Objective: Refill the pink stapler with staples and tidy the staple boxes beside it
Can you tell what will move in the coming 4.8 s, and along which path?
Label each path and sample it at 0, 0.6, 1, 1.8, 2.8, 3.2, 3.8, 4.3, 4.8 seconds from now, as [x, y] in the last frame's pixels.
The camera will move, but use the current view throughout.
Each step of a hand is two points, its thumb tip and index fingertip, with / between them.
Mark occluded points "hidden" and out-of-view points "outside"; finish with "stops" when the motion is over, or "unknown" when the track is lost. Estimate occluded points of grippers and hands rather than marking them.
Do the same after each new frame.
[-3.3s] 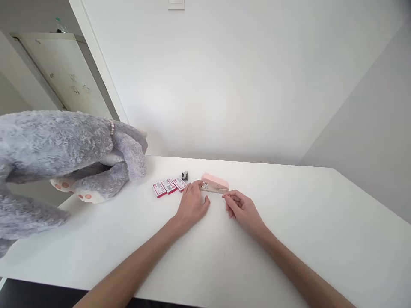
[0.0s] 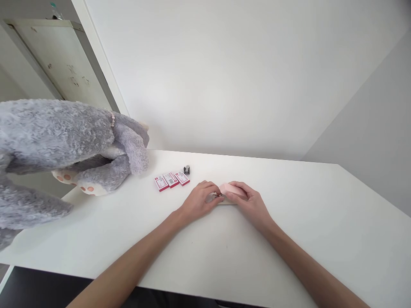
red and white staple box: [182, 178] [182, 178] [182, 178] [182, 178] [185, 178] [195, 170] [224, 195] [227, 196] [223, 199]
left hand: [224, 198]/[221, 199] [225, 204]/[224, 202] [226, 202]/[224, 201] [214, 189]/[214, 187] [191, 179]/[184, 167] [204, 177]/[190, 164] [233, 215]/[229, 195] [223, 192]/[224, 185] [221, 188]/[220, 187]
right hand: [228, 193]/[228, 187] [231, 188]/[229, 185] [246, 179]/[239, 182] [253, 182]/[251, 179] [250, 186]/[251, 180] [245, 188]/[244, 184] [227, 198]/[223, 198] [230, 196]/[228, 207] [229, 196]/[218, 201]

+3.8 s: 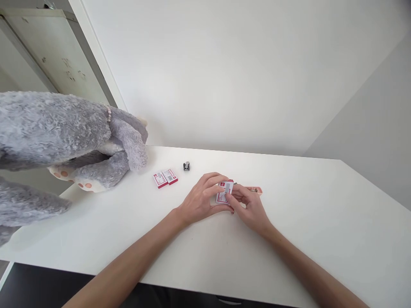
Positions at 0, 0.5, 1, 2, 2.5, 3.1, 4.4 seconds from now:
red and white staple box: [224, 192] [227, 192] [223, 195] [216, 187] [217, 185] [213, 183] [221, 185]
strip of silver staples: hidden hidden hidden hidden [226, 192] [234, 187] [226, 206]
left hand: [233, 212]/[229, 192] [223, 188]/[224, 181] [221, 185]/[220, 184] [214, 177]/[213, 177] [213, 176]/[212, 177] [208, 173]/[208, 175] [219, 182]/[217, 175]
right hand: [227, 194]/[223, 194] [230, 192]/[228, 204] [229, 193]/[218, 198] [224, 202]/[220, 201] [228, 192]/[226, 198] [237, 187]/[238, 199] [228, 192]/[226, 203]

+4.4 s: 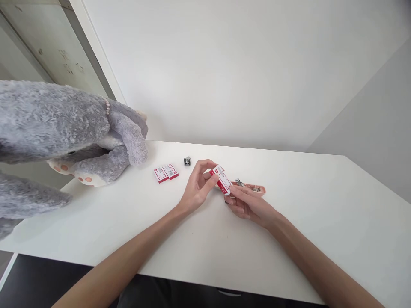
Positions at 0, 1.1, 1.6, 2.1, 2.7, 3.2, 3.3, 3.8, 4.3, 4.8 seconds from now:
red and white staple box: [222, 180] [182, 161] [190, 173] [185, 174] stops
strip of silver staples: [227, 201] [224, 200] [228, 196] [230, 194] [224, 194] [221, 189] [222, 184] [225, 184] [224, 185] [228, 183]
left hand: [219, 176]/[217, 169] [188, 159]/[182, 159] [196, 164]/[197, 165] [231, 198]/[226, 195] [228, 197]/[218, 195] [226, 187]/[220, 190] [226, 185]/[219, 189] [223, 180]/[221, 185] [222, 181]/[222, 188] [224, 184]/[224, 188]
right hand: [229, 186]/[226, 198] [227, 197]/[227, 201] [235, 189]/[233, 196] [240, 187]/[235, 191] [232, 193]/[227, 193] [235, 191]/[227, 188] [234, 190]/[228, 185] [231, 186]/[226, 185] [228, 189]/[227, 186] [229, 186]/[228, 187]

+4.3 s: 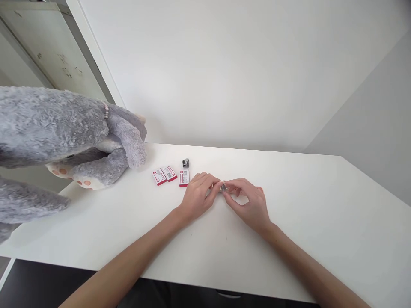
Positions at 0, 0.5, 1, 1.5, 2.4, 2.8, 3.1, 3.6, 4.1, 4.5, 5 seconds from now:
pink stapler: [230, 189] [230, 189] [230, 189] [229, 186] [222, 183] [218, 179] [217, 179] [217, 182] [218, 183] [219, 176] [223, 172]
strip of silver staples: [223, 187] [226, 184] [236, 175] [238, 173] [232, 178] [230, 182] [230, 183] [226, 185] [228, 185] hidden hidden
left hand: [221, 183]/[220, 189] [223, 186]/[223, 189] [200, 166]/[202, 165] [208, 174]/[208, 171] [199, 167]/[198, 170] [196, 165]/[195, 167] [196, 164]/[195, 166] [199, 166]/[198, 168] [198, 167]/[198, 170] [191, 164]/[192, 167] [196, 164]/[199, 168]
right hand: [227, 191]/[225, 188] [227, 188]/[227, 189] [236, 181]/[237, 181] [239, 178]/[239, 177] [234, 182]/[234, 179] [232, 187]/[231, 185] [232, 186]/[231, 185] [229, 187]/[229, 188] [229, 188]/[227, 185] [233, 182]/[238, 170] [244, 173]/[240, 172]

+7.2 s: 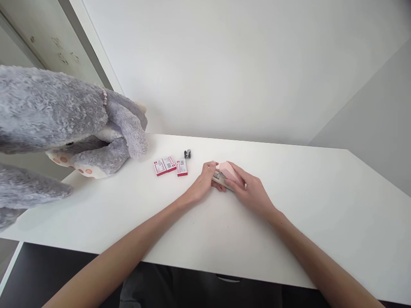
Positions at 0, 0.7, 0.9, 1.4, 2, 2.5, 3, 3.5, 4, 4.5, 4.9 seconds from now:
pink stapler: [227, 175] [237, 171] [239, 171] [236, 171] [234, 172] stops
red and white staple box: [182, 168] [180, 168] [180, 168] [210, 170] [222, 178] stops
red and white staple box: [170, 163] [170, 163] [170, 163] [170, 163] [170, 163] [166, 164] [182, 160] [197, 164] [198, 165] [216, 171] [221, 174]
red and white staple box: [160, 167] [160, 167] [160, 167] [160, 167] [160, 167] [160, 168] [175, 171] hidden hidden hidden hidden
left hand: [214, 161]/[219, 167] [209, 174]/[206, 159] [209, 177]/[207, 161] [210, 178]/[217, 165] [204, 169]/[211, 161] [193, 166]/[184, 152] [208, 174]/[205, 159] [204, 168]/[197, 154] [203, 167]/[194, 154] [222, 179]/[214, 159] [226, 186]/[220, 162]
right hand: [229, 179]/[225, 166] [236, 173]/[237, 165] [237, 172]/[237, 163] [237, 170]/[238, 158] [230, 176]/[235, 158] [230, 175]/[237, 158] [230, 174]/[236, 158] [231, 174]/[236, 159] [232, 174]/[235, 159] [236, 171]/[234, 160] [236, 170]/[234, 159]

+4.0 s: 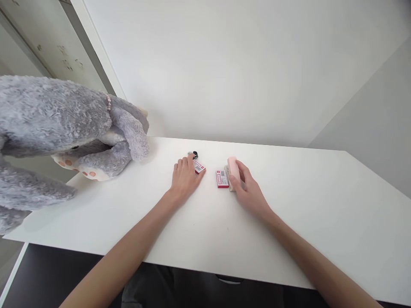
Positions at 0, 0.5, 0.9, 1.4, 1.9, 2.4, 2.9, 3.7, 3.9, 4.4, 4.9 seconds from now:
red and white staple box: [198, 167] [216, 173] [221, 176] [223, 178] [222, 177] [221, 178] [223, 181] stops
red and white staple box: hidden hidden hidden hidden [209, 176] [212, 177] [208, 179] [220, 171] [221, 175] stops
left hand: [203, 170]/[195, 156] [222, 181]/[215, 161] [226, 187]/[220, 164] [228, 194]/[221, 165] [231, 189]/[218, 160] [221, 171]/[217, 157] [214, 177]/[209, 165] [223, 182]/[217, 164] [227, 188]/[220, 169] [225, 186]/[219, 169] [226, 196]/[221, 167]

